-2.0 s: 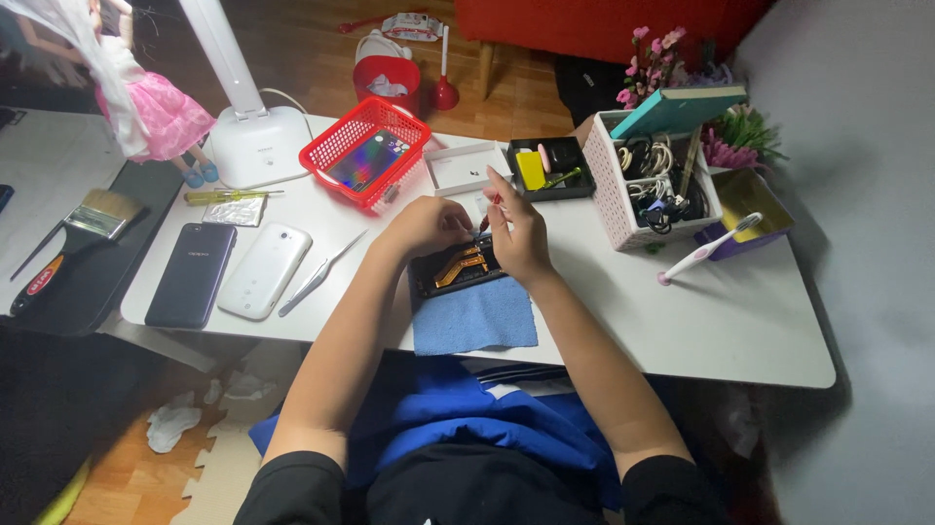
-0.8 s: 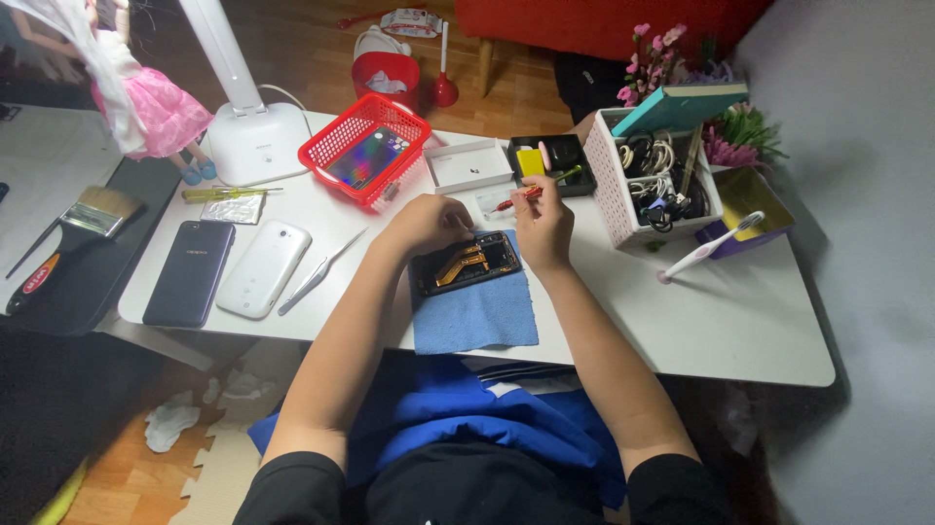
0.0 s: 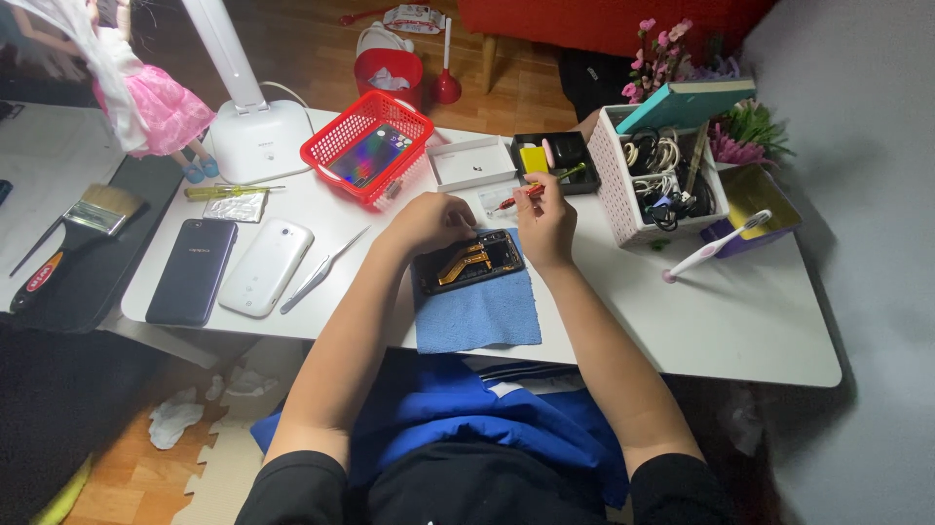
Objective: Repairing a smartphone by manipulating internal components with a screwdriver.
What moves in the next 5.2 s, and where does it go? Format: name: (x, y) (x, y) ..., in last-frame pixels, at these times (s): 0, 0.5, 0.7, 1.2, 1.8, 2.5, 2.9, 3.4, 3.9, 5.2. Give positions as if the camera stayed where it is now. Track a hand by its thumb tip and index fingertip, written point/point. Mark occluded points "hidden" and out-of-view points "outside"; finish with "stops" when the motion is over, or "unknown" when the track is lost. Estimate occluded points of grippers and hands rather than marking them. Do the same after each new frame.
red precision screwdriver: (522, 197) (529, 195) (530, 193) (532, 190) (530, 192) (544, 193) (548, 209) (555, 231) stops
right hand: (520, 189)/(529, 179) (528, 184)/(539, 176) (530, 184)/(542, 177) (533, 183)/(544, 179) (531, 184)/(543, 181) (555, 178)/(567, 161) (567, 185)/(570, 171) (572, 212)/(576, 200) stops

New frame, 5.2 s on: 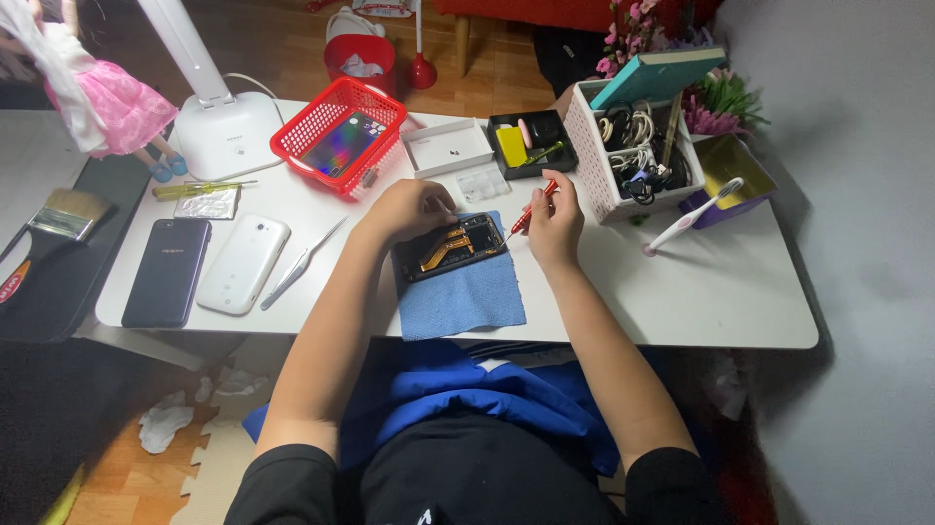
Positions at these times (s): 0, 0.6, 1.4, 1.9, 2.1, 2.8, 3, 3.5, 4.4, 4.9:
red precision screwdriver: (532, 210) (530, 210) (531, 210) (531, 209) (530, 208) (530, 209) (530, 210) (530, 209) (527, 211) (515, 227)
right hand: (544, 190)/(547, 174) (543, 191)/(546, 174) (542, 189)/(546, 173) (542, 189)/(546, 173) (542, 190)/(546, 173) (543, 189)/(546, 174) (544, 190)/(546, 175) (544, 189)/(546, 174) (538, 192)/(541, 175) (500, 214)/(507, 190)

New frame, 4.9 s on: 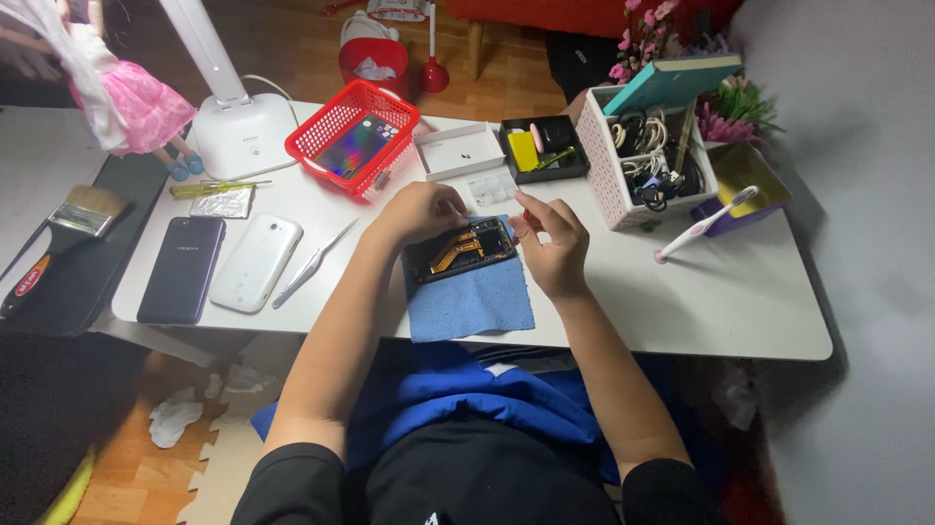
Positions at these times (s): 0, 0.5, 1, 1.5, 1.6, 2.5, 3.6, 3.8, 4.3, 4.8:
red precision screwdriver: (526, 230) (530, 226) (529, 225) (531, 223) (527, 226) (527, 216) (512, 177) (512, 178) (530, 176) (512, 196)
opened smartphone with orange flex cables: (462, 251) (463, 251) (463, 251) (463, 251) (461, 252) (460, 249) (461, 250) (461, 251) (461, 243) (463, 232)
right hand: (512, 217)/(519, 194) (504, 220)/(518, 193) (504, 221)/(520, 186) (505, 220)/(526, 190) (500, 225)/(517, 194) (520, 217)/(523, 180) (506, 167)/(524, 159) (508, 168)/(525, 160) (540, 165)/(555, 137) (520, 176)/(524, 158)

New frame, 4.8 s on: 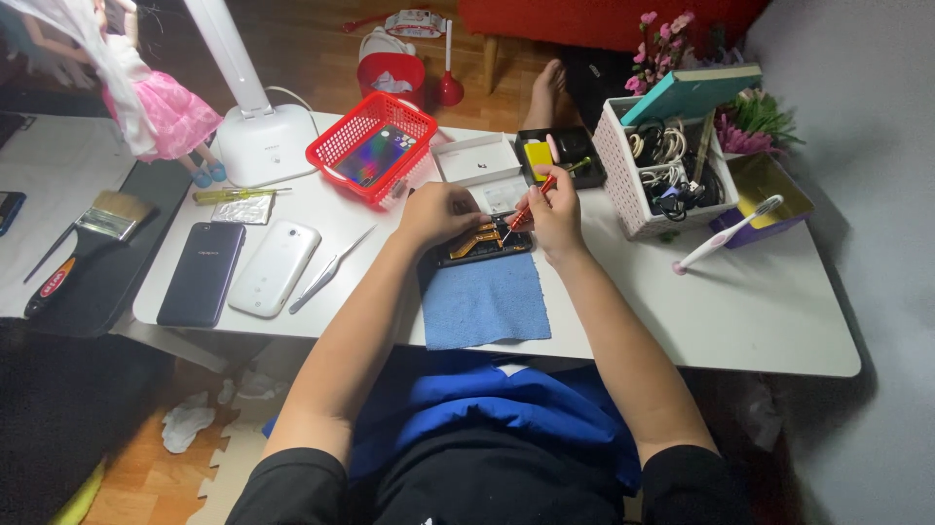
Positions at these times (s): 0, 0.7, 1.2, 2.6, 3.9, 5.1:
left hand: (482, 219)/(475, 214) (483, 219)/(475, 214) (484, 219)/(474, 213) (482, 219)/(474, 212) (501, 244)/(481, 210) (504, 245)/(482, 209)

